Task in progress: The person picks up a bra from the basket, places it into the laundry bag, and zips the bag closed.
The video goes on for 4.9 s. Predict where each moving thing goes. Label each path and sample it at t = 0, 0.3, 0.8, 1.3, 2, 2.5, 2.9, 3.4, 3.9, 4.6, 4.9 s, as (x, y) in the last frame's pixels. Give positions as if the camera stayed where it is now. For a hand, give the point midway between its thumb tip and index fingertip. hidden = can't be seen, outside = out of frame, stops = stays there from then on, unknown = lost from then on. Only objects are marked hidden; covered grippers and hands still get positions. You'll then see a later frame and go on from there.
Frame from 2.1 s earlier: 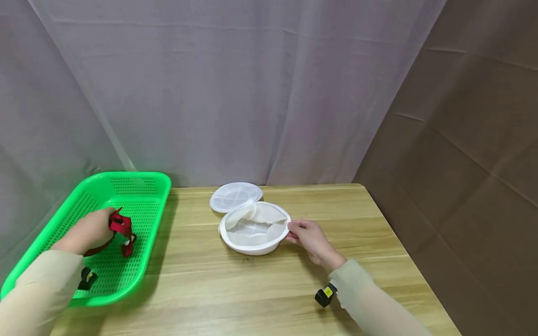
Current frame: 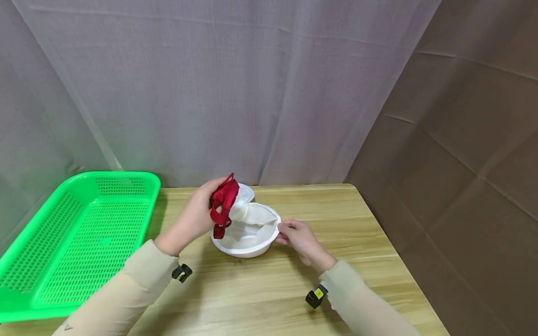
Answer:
red bra: hidden (242, 216) (244, 228) (239, 230) (238, 232) (237, 233) (238, 237) (227, 229) stops
white mesh laundry bag: hidden (248, 231) (248, 232) (247, 233) (244, 233) (242, 233) (240, 235) (239, 232) stops

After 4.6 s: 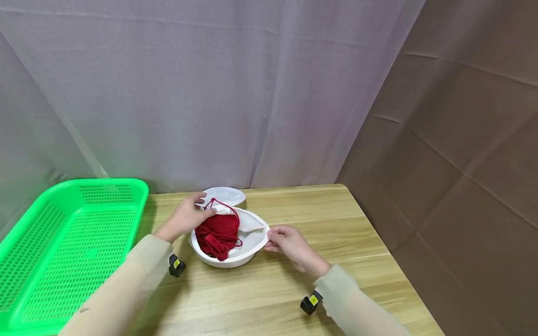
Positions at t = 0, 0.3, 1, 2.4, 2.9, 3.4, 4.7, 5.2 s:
red bra: (218, 234) (218, 235) (218, 238) (225, 235) (225, 235) (230, 235) (224, 238) (223, 241)
left hand: (221, 202) (223, 202) (223, 206) (235, 248) (230, 257) (232, 244) (233, 219) (212, 203)

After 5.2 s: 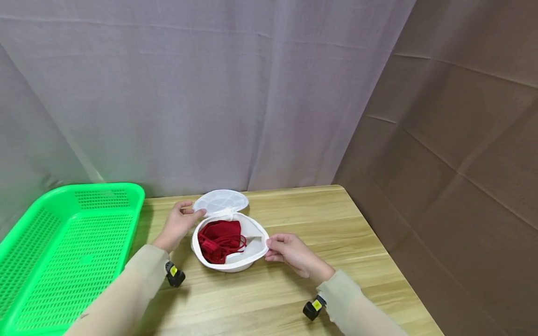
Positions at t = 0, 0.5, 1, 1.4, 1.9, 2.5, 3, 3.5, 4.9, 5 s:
left hand: (209, 206) (206, 208) (207, 212) (207, 214) (204, 212) (204, 209) (206, 207) (211, 219) (212, 228) (211, 228)

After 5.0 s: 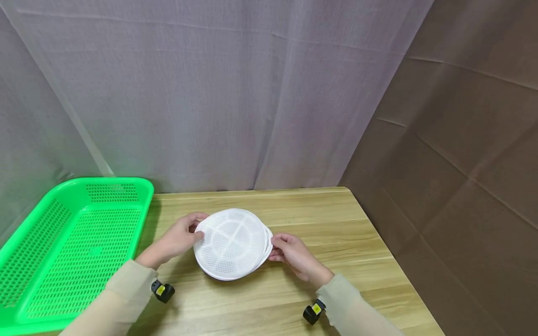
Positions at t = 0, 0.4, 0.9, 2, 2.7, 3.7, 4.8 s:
white mesh laundry bag: (233, 245) (232, 246) (231, 248) (231, 259) (226, 261) (222, 261) (223, 275)
left hand: (217, 226) (217, 228) (218, 236) (224, 235) (223, 226) (218, 224) (222, 238)
right hand: (278, 241) (275, 236) (271, 244) (263, 229) (258, 234) (264, 238) (245, 228)

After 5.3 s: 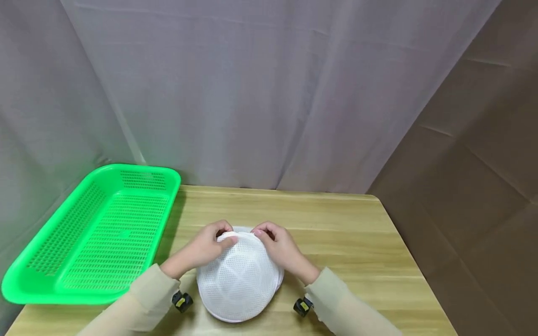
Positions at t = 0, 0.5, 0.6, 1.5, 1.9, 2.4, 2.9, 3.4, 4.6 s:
white mesh laundry bag: (239, 274) (238, 270) (238, 269) (241, 266) (241, 266) (237, 269) (237, 269) (236, 267) (235, 259)
left hand: (245, 238) (242, 232) (242, 231) (239, 222) (252, 224) (254, 231) (252, 230) (249, 227) (242, 219)
right hand: (263, 232) (273, 233) (275, 233) (280, 229) (279, 228) (273, 233) (275, 234) (277, 234) (281, 232)

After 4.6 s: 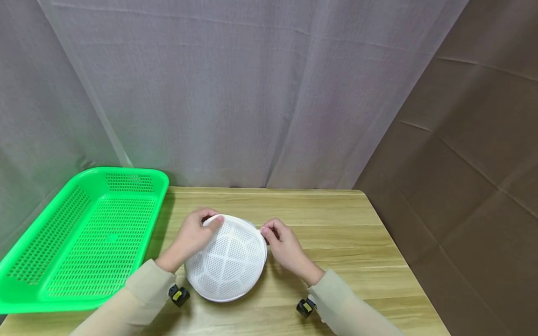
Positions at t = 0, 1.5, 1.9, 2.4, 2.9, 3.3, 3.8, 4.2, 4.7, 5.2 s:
left hand: (232, 218) (250, 227) (246, 222) (242, 218) (238, 216) (252, 221) (250, 223) (248, 221) (243, 220) (239, 218)

